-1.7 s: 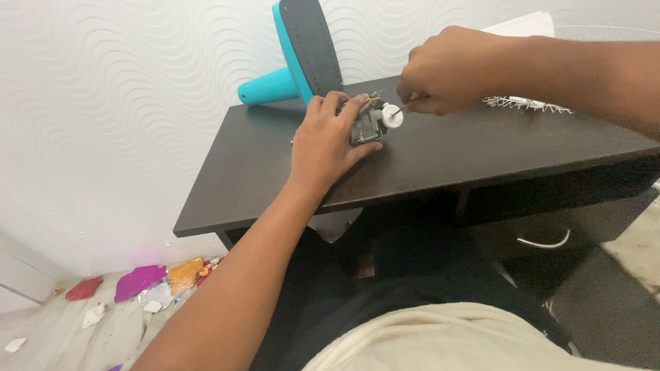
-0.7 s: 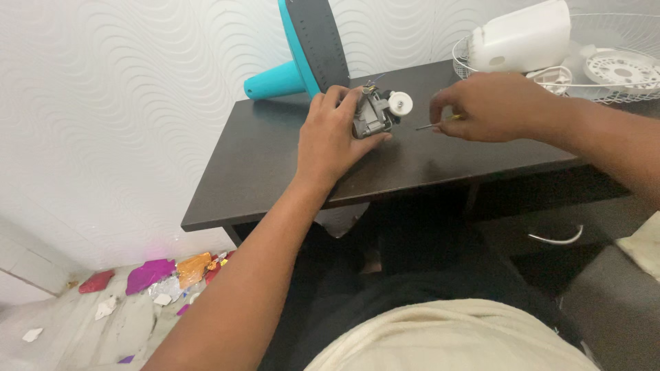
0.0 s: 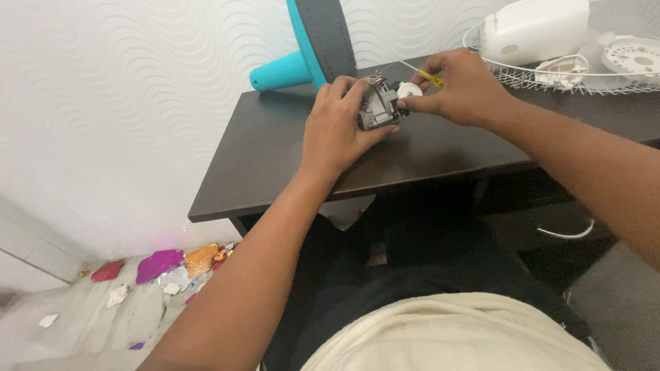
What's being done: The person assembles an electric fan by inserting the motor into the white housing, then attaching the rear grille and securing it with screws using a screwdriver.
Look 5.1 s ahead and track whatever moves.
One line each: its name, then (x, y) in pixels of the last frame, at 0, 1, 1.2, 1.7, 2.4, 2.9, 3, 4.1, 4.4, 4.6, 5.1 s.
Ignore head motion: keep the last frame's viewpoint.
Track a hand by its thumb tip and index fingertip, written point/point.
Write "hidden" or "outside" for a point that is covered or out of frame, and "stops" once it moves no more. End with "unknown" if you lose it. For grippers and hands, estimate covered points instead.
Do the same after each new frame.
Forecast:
grey metal fan motor: (378, 104) (357, 76) (346, 73) (356, 87) (369, 107) (372, 114) (372, 113) (374, 116) (371, 112) (375, 108) (371, 101)
yellow-handled screwdriver: (430, 77) (441, 52) (442, 46) (449, 63) (430, 96) (423, 102) (424, 102) (410, 107) (403, 101) stops
left hand: (392, 131)/(369, 82) (330, 69)/(339, 70) (316, 63)/(332, 86) (334, 75)/(334, 65) (373, 98)/(348, 75) (381, 110)/(353, 86) (380, 109)/(353, 87) (393, 92)/(373, 86) (386, 89)/(363, 86) (382, 85)/(361, 88) (389, 92)/(360, 70)
right hand: (403, 109)/(420, 91) (405, 67)/(404, 53) (400, 68)/(400, 50) (411, 79)/(407, 76) (404, 112)/(406, 104) (404, 127)/(405, 122) (402, 125)/(405, 123) (395, 132)/(403, 124) (390, 130)/(398, 118) (390, 126)/(395, 116) (393, 120)/(388, 110)

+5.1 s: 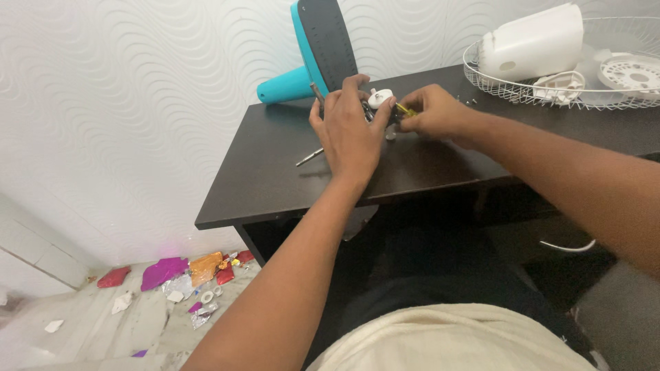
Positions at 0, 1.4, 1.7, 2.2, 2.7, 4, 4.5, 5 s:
yellow-handled screwdriver: (403, 109) (371, 54) (373, 53) (373, 54) (371, 56) (373, 48) stops
left hand: (393, 103)/(365, 81) (394, 106)/(360, 79) (395, 105)/(360, 78) (395, 107)/(364, 81) (395, 106)/(362, 94) stops
right hand: (396, 130)/(392, 120) (370, 48)/(371, 21) (371, 48)/(374, 15) (363, 32)/(356, 15) (355, 42)/(358, 18) (355, 32)/(373, 13) stops

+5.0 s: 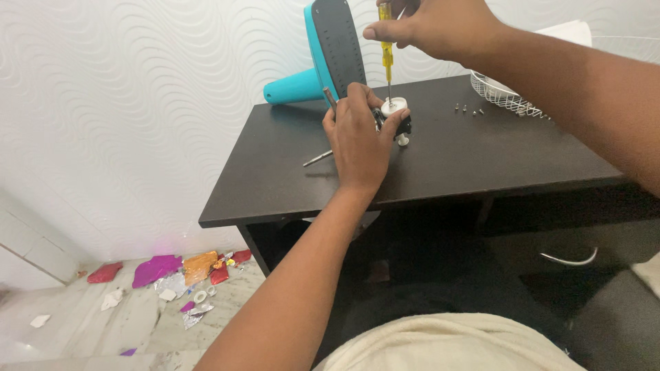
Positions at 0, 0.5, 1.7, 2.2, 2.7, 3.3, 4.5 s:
yellow-handled screwdriver: (388, 54) (382, 58) (382, 60) (402, 55) (394, 62) (396, 65) (390, 69)
right hand: (370, 41)/(390, 24) (372, 28)/(379, 16) (377, 41)/(372, 20) (390, 42)/(406, 20) (379, 49)/(398, 27) (373, 54)/(403, 39) (381, 61)/(382, 50)

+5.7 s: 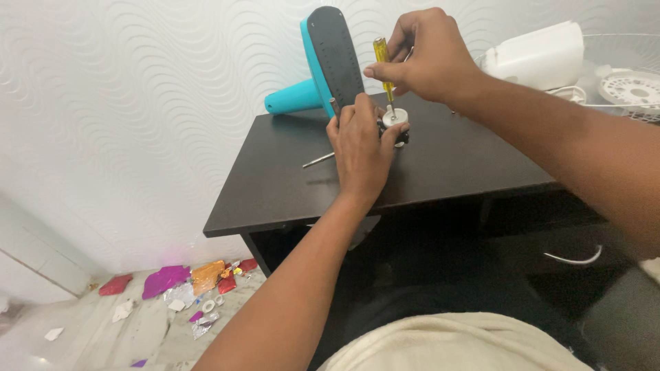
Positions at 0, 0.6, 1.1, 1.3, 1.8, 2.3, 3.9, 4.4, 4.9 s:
grey metal fan motor: (385, 129) (387, 126) (388, 123) (392, 125) (384, 122) (370, 132) stops
yellow-handled screwdriver: (386, 78) (403, 63) (432, 103) (430, 120) (419, 125) (426, 120) hidden (503, 41) (414, 47)
white plastic motor housing: (536, 58) (536, 58) (536, 58) (536, 58) (536, 58) (536, 58) (536, 46) (421, 36) (366, 86)
left hand: (405, 125)/(379, 114) (406, 126)/(380, 115) (402, 120)/(380, 111) (398, 104)/(370, 98) (391, 120)/(373, 100) (309, 110)/(306, 118) (339, 123)/(319, 109) (349, 130)/(289, 66) (350, 125)/(277, 61)
right hand: (373, 69)/(393, 61) (388, 53)/(411, 50) (420, 126)/(413, 114) (412, 141)/(410, 127) (404, 148)/(408, 134) (409, 127)/(411, 122) (560, 35)/(572, 39) (492, 13)/(492, 25) (365, 33)/(375, 52)

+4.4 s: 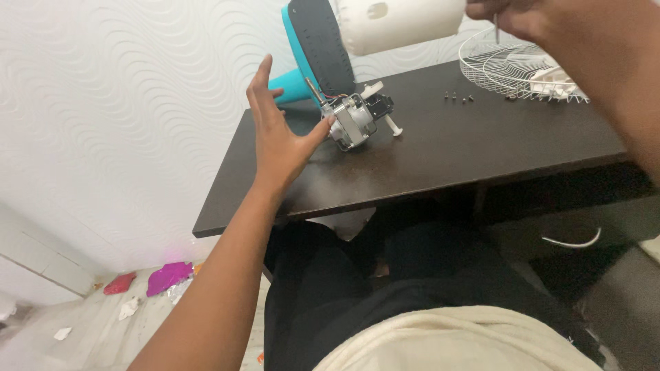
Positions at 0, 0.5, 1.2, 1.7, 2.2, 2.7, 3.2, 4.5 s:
grey metal fan motor: (354, 120) (354, 120) (355, 121) (386, 128) (410, 128) (413, 124) (410, 130) (392, 125)
yellow-handled screwdriver: (496, 21) (394, 33) (391, 98) (422, 115) (442, 123) (442, 102) (441, 81) (395, 103)
white plastic motor housing: (400, 21) (310, 78) (236, 92) (245, 96) (261, 104) (274, 111) (276, 115) (305, 139)
left hand: (336, 123)/(269, 60) (335, 118)/(253, 56) (272, 122)/(188, 102) (281, 127)/(198, 100) (295, 136)/(216, 97) (305, 143)/(231, 99) (305, 144)/(239, 103) (302, 144)/(273, 125)
right hand: outside/(484, 4) (342, 21)/(355, 40) (384, 134)/(360, 98) (406, 149)/(409, 100) (415, 139)/(427, 99) (413, 117)/(432, 100) (413, 112)/(439, 82) (393, 162)/(402, 101)

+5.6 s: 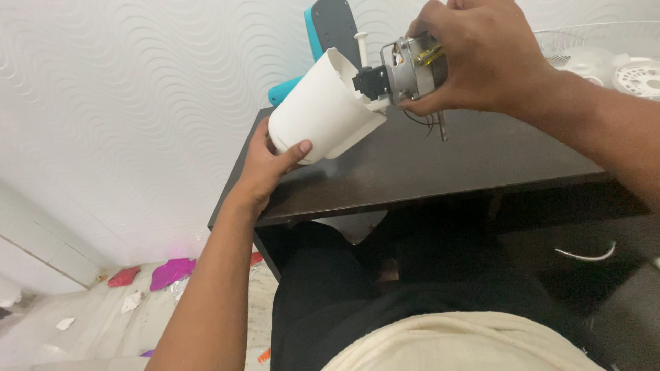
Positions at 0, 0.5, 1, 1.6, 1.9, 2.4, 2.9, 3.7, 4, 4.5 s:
grey metal fan motor: (406, 72) (396, 92) (388, 93) (387, 81) (386, 85) (402, 110) (404, 112) (418, 111) (412, 116) (410, 113)
yellow-handled screwdriver: (431, 56) (409, 80) (394, 79) (375, 77) (386, 77) (432, 102) (430, 115) (476, 114) (489, 113) hidden
white plastic motor housing: (323, 108) (329, 121) (339, 126) (370, 128) (354, 125) (313, 138) (303, 140) stops
left hand: (310, 143)/(289, 117) (329, 172)/(301, 108) (337, 175)/(315, 122) (393, 147)/(345, 72) (374, 154)/(346, 67) (328, 175)/(311, 94) (384, 88)/(353, 50) (370, 92)/(382, 104) (365, 99)/(378, 110) (365, 100)/(380, 111)
right hand: (409, 105)/(421, 37) (414, 115)/(396, 59) (404, 115)/(375, 68) (407, 99)/(353, 68) (406, 108)/(361, 66) (401, 138)/(409, 79) (396, 142)/(410, 84) (482, 75)/(504, 61) (490, 122)/(482, 107) (466, 135)/(453, 87)

